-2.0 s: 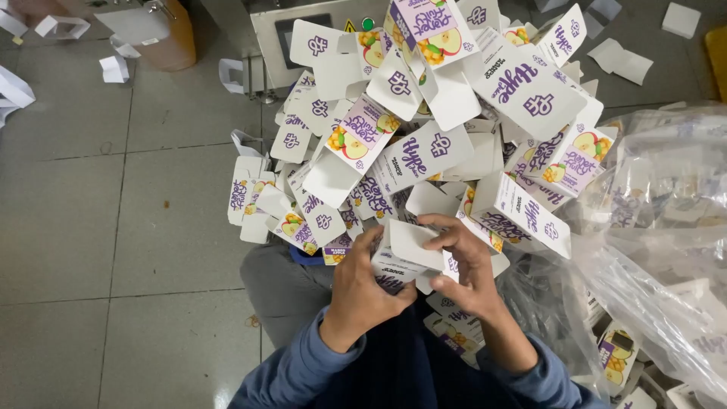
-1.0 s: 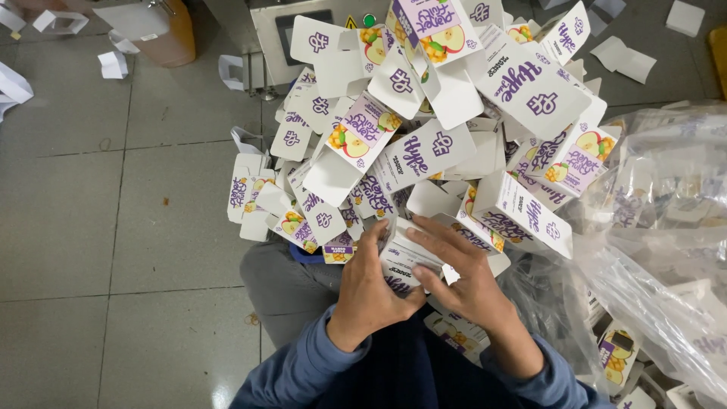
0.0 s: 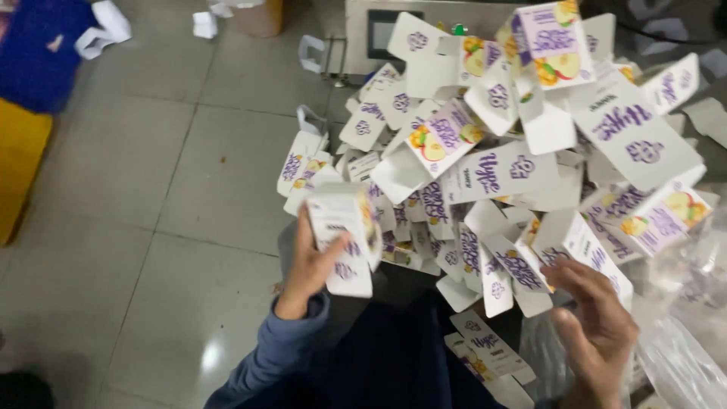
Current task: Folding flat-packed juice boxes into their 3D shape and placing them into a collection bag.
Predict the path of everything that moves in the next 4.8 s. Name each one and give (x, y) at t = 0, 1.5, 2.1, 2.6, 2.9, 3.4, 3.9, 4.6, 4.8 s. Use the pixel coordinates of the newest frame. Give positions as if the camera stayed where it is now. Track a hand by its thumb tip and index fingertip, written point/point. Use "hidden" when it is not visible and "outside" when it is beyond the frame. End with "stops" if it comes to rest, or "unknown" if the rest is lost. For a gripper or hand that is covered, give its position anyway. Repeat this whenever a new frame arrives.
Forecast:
white and purple juice box: (343, 233) hidden (616, 194) stops
white and purple juice box: (486, 341) (479, 341) (490, 340) (481, 279) (417, 261) (438, 254) (455, 272) (476, 288) (458, 297)
left hand: (344, 241)/(323, 199) (588, 211)/(632, 190) (569, 286)/(592, 242) (434, 364)/(468, 273) (369, 291)/(417, 274) (450, 290)/(429, 248) (455, 299)/(433, 240) (461, 340)/(428, 257) (450, 316)/(435, 249)
right hand: (556, 313)/(562, 272) (470, 369)/(493, 337) (486, 372)/(515, 344) (516, 300)/(509, 284) (438, 280)/(453, 275) (447, 297)/(477, 252) (453, 272)/(507, 216) (465, 333)/(526, 233) (460, 304)/(481, 247)

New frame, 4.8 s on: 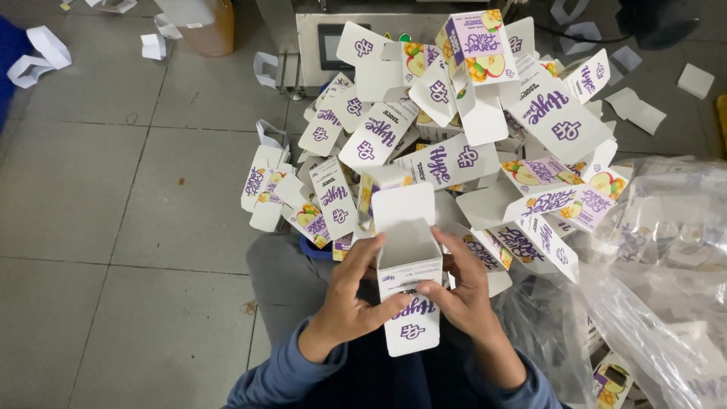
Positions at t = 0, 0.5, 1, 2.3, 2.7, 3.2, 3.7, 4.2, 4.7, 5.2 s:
white and purple juice box: (409, 278) (407, 298) (408, 262) (403, 261) (404, 259) (415, 276) (543, 275) (662, 309) (383, 316) (334, 253)
left hand: (405, 298)/(385, 236) (399, 273)/(399, 274) (421, 290)/(375, 223) (413, 286)/(385, 217) (410, 289)/(386, 217) (424, 315)/(398, 231) (398, 326)/(392, 234) (305, 255)/(297, 219) (274, 248)/(257, 221) (320, 258)/(312, 222)
right hand: (417, 288)/(430, 233) (416, 270)/(439, 242) (409, 273)/(427, 259) (404, 263)/(403, 230) (404, 268)/(410, 249) (420, 281)/(445, 229) (568, 322)/(608, 262) (690, 360)/outside (379, 334)/(385, 282) (329, 217)/(345, 199)

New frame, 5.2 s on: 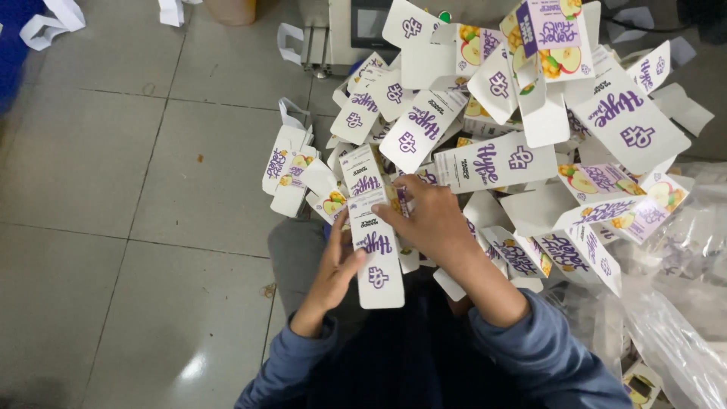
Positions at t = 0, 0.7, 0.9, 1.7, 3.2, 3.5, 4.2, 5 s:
white and purple juice box: (375, 244) (380, 187) (364, 190) (348, 192) (312, 184) (403, 227) outside hidden
large clear plastic bag: (665, 301) (665, 301) (665, 301) (665, 301) outside outside outside outside
left hand: (366, 250)/(353, 211) (353, 196)/(360, 195) (301, 173)/(300, 175) (370, 183)/(312, 149) (308, 205)/(298, 165) unknown
right hand: (379, 209)/(395, 190) (441, 263)/(450, 233) (449, 267)/(457, 236) (421, 271)/(399, 222) (705, 388)/outside outside outside (600, 228)/(564, 183)

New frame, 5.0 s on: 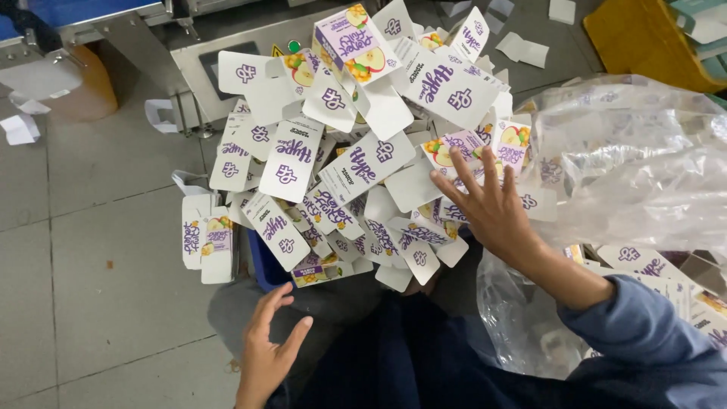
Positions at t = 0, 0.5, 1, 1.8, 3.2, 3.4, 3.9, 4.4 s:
white and purple juice box: (457, 153) (471, 162) outside (648, 246) hidden hidden hidden hidden
white and purple juice box: (525, 204) (525, 204) (655, 269) (531, 299) hidden hidden hidden hidden
stack of flat juice boxes: (208, 236) (208, 236) (208, 236) (208, 236) (208, 236) (208, 236) (202, 236) (156, 249)
left hand: (308, 323)/(288, 287) (331, 307)/(314, 273) (445, 277)/(434, 217) (516, 330)/(524, 269) (300, 297)/(293, 290) (173, 305)/(158, 299) (233, 249)/(173, 236) (199, 256)/(145, 247)
right hand: (484, 194)/(436, 168) (488, 200)/(454, 184) (639, 281)/(705, 268) (636, 249)/(670, 253) (455, 315)/(448, 292) (363, 346)/(350, 326) (325, 367)/(307, 350) (312, 359)/(295, 342)

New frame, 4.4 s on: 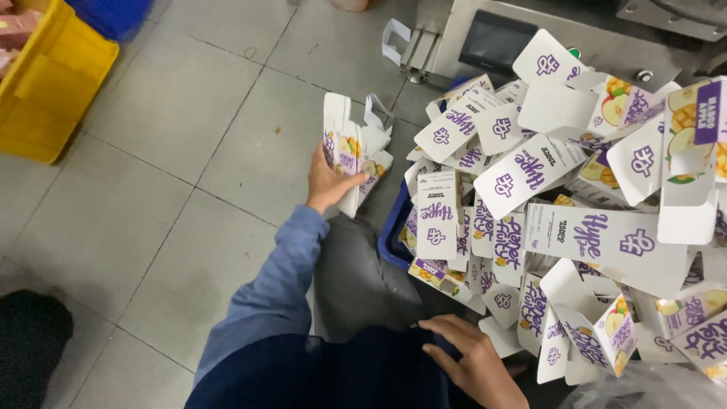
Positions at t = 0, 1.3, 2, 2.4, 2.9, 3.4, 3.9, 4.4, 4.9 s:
white and purple juice box: hidden (558, 307) (564, 346) (602, 396) (573, 377) (552, 391) (550, 399) (566, 358) (560, 358)
stack of flat juice boxes: (344, 153) (382, 297) stops
left hand: (366, 181)/(330, 143) (541, 341)/(538, 345) (566, 354)/(533, 251) (538, 365)/(562, 324) (574, 404)/(570, 312) (564, 395)/(550, 358) (570, 402)/(560, 366) (556, 393)/(557, 311) (546, 390)/(566, 320)
right hand: (426, 353)/(419, 325) (545, 333)/(619, 302) (601, 365)/(639, 313) (595, 397)/(635, 369) (575, 382)/(620, 314) (569, 384)/(571, 369) (548, 374)/(575, 339) (593, 396)/(600, 357) (589, 347)/(594, 319)

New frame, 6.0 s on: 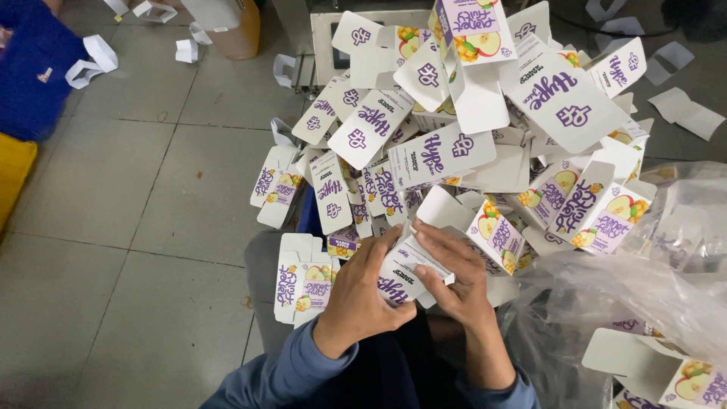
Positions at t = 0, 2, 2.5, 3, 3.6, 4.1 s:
white and purple juice box: hidden (374, 305) (423, 357) (431, 324) (475, 290) (487, 301)
left hand: (408, 299)/(398, 227) (320, 271)/(367, 242) (374, 294)/(487, 335) (408, 380)/(434, 281) (476, 319)/(479, 312) (483, 326)/(478, 254)

